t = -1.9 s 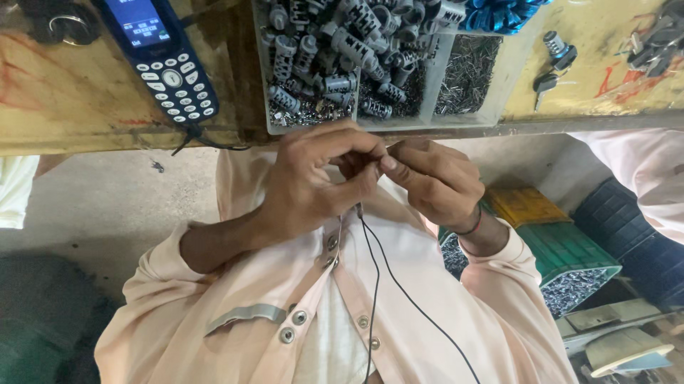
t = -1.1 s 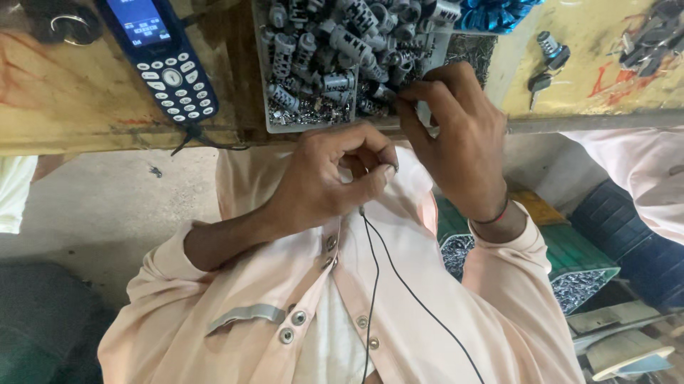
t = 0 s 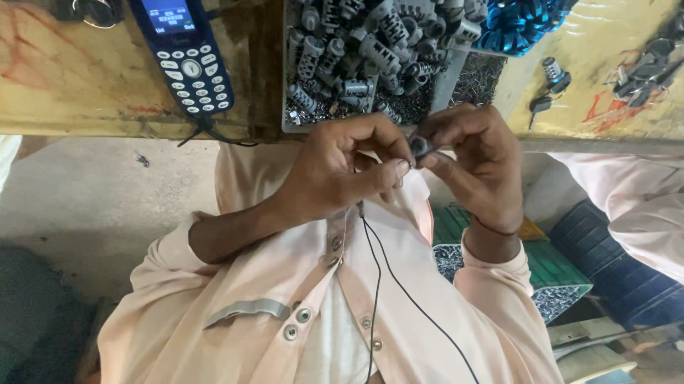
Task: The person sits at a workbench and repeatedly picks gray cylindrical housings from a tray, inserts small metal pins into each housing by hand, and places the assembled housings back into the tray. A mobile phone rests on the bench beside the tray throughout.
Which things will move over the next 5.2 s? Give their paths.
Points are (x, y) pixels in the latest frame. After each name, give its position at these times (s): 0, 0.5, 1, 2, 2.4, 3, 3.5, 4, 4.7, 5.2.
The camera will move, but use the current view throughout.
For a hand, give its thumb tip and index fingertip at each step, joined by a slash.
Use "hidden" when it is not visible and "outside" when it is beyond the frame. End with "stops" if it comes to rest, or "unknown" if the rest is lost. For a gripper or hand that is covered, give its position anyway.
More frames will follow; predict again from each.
gray slotted lock housing: (420, 146) (423, 159) (424, 159) (422, 149) (427, 161) (427, 161) (426, 169) hidden hidden hidden
black keys on a ring with lock cylinder: (550, 87) (550, 87) (550, 87) (550, 87) (550, 87) (551, 127) (448, 149) (488, 164) hidden hidden
shiny blue cap: hidden hidden hidden (434, 151) (432, 155) (430, 163) (429, 168) hidden hidden hidden
left hand: (403, 166)/(403, 161) (405, 168)/(396, 164) (416, 173)/(416, 146) (405, 161)/(412, 154) (413, 177)/(441, 149) (423, 170)/(438, 145) (419, 169)/(426, 142) (383, 192)/(375, 185) (330, 141)/(335, 124) (326, 127)/(333, 114)
right hand: (426, 154)/(445, 135) (428, 147)/(422, 147) (408, 153)/(441, 127) (443, 154)/(442, 140) (418, 166)/(430, 130) (552, 129)/(564, 102) (450, 155)/(482, 142) (445, 209)/(434, 128) (415, 116)/(428, 108) (413, 116)/(421, 108)

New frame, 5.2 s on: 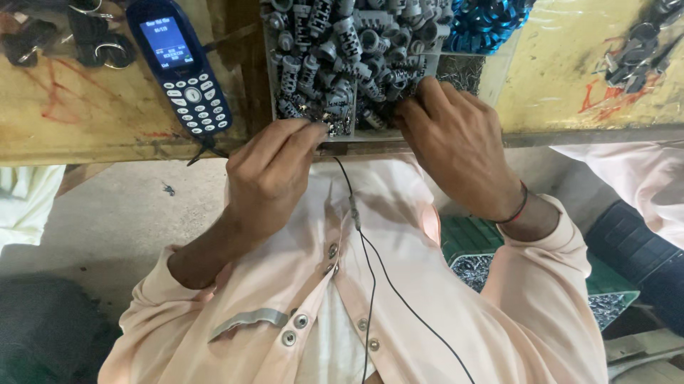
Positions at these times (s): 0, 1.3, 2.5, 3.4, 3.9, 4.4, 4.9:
gray slotted lock housing: (374, 121) (374, 121) (374, 121) (374, 121) (384, 130) (395, 139) (406, 149)
left hand: (315, 139)/(318, 126) (392, 149)/(395, 115) (401, 150)/(406, 141) (375, 185)/(376, 180) (375, 171)/(376, 166) (397, 165)/(398, 155) (391, 156)/(380, 156)
right hand: (399, 122)/(405, 114) (421, 127)/(426, 126) (415, 150)/(425, 140) (392, 162)/(405, 148) (381, 133)/(388, 117) (415, 145)/(414, 129) (410, 142)/(407, 129)

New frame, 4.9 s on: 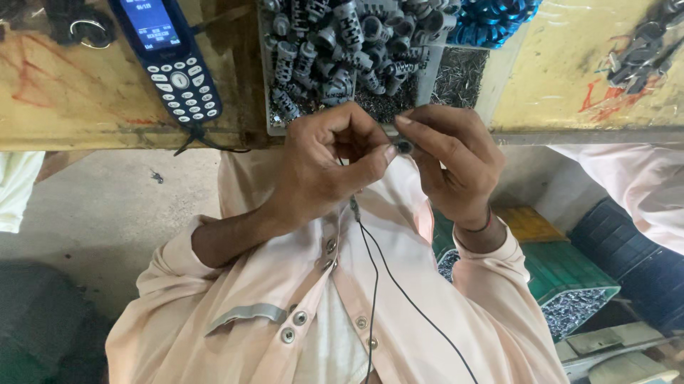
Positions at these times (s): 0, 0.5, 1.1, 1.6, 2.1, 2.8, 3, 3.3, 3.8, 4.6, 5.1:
gray slotted lock housing: (404, 146) (395, 143) (398, 151) (393, 174) (384, 166) (398, 167) (395, 167) (392, 171) (401, 157) (477, 103) (529, 66)
black keys on a ring: hidden hidden hidden hidden hidden hidden hidden hidden (453, 156) (557, 72) (537, 92)
bunch of black-headed keys: hidden hidden hidden hidden hidden hidden (581, 65) (578, 80) stops
small set of black-headed keys: hidden hidden hidden hidden hidden hidden (609, 14) (542, 27) stops
shiny blue cap: hidden hidden (482, 107) (436, 136) (389, 165) (401, 168) (398, 168) (396, 171) (404, 158) (476, 113) (529, 80)
left hand: (389, 153)/(378, 153) (403, 159)/(400, 137) (387, 170)/(398, 158) (398, 185)/(414, 152) (390, 177)/(399, 151) (405, 182)/(419, 157) (403, 185)/(417, 160) (400, 188)/(412, 164) (409, 167)/(423, 142) (404, 146)/(396, 112) (291, 133)/(299, 127)
right hand: (408, 138)/(407, 125) (392, 152)/(404, 115) (481, 103)/(476, 99) (402, 178)/(410, 147) outside (557, 45)/(575, 29) (580, 53)/(599, 20) (681, 50)/(682, 38) (445, 152)/(451, 133) (550, 102)/(583, 62) (397, 111)/(406, 104)

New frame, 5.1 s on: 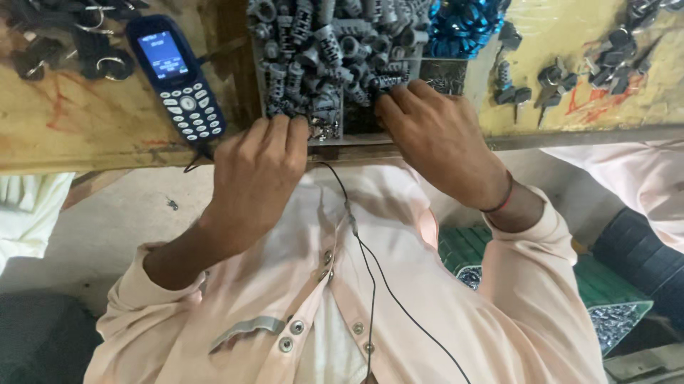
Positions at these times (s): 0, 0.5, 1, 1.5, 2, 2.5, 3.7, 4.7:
left hand: (285, 146)/(292, 140) (300, 150)/(298, 144) (341, 156)/(348, 144) (385, 158)/(395, 138) (380, 167)/(383, 154) (375, 166)/(377, 155) (384, 171)/(386, 161) (375, 168)/(374, 163)
right hand: (383, 121)/(391, 114) (384, 133)/(389, 123) (402, 132)/(401, 129) (414, 148)/(401, 152) (398, 155)/(403, 135) (430, 120)/(438, 111) (395, 160)/(391, 155) (393, 166)/(391, 149)

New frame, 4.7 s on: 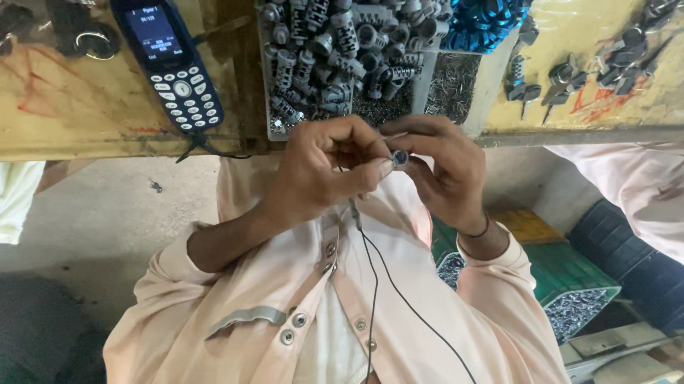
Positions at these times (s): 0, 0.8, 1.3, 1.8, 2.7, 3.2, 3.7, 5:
gray slotted lock housing: (517, 68) (517, 68) (517, 68) (517, 68) (516, 78) (529, 73) (399, 121) hidden
gray slotted lock housing: (400, 158) (395, 152) (398, 148) (401, 144) (399, 165) (396, 163) (402, 172) hidden
black keys on a ring: (524, 94) (524, 94) (524, 94) (524, 94) (527, 105) (554, 90) (430, 155) hidden
shiny blue cap: (517, 82) (517, 82) (517, 82) (517, 82) (516, 90) (537, 80) (408, 128) hidden
shiny blue cap: hidden hidden (516, 47) (423, 144) (407, 167) (406, 163) (409, 172) hidden
left hand: (384, 166)/(382, 160) (390, 168)/(392, 150) (389, 164)/(398, 154) (387, 160)/(390, 152) (400, 175)/(414, 152) (399, 175)/(409, 149) (397, 182)/(397, 167) (306, 145)/(305, 124)
right hand: (399, 162)/(399, 146) (403, 152)/(411, 127) (508, 53)/(515, 45) (423, 152)/(420, 136) (512, 117)/(532, 103) (534, 108)/(553, 95) (423, 175)/(454, 159) (402, 120)/(406, 114)

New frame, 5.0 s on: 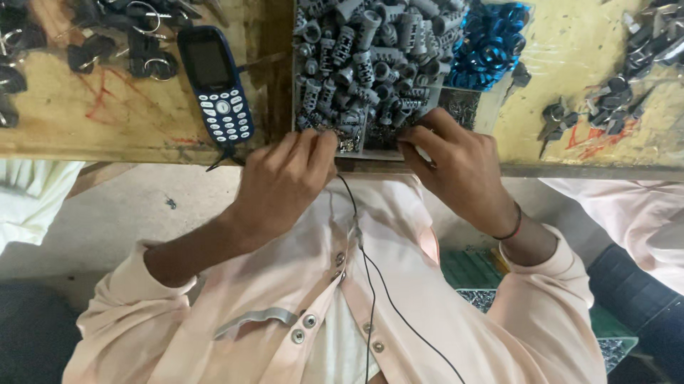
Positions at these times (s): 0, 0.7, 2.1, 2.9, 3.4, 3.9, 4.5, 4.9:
left hand: (319, 165)/(319, 146) (396, 168)/(402, 154) (390, 178)/(391, 169) (396, 184)/(399, 173) (406, 180)/(417, 174) (451, 170)/(460, 166) (439, 169)/(448, 164) (424, 171)/(430, 165)
right hand: (406, 147)/(410, 142) (420, 162)/(413, 161) (462, 139)/(467, 135) (407, 190)/(416, 181) (427, 175)/(439, 171) (473, 167)/(485, 162) (458, 175)/(465, 171) (433, 166)/(444, 166)

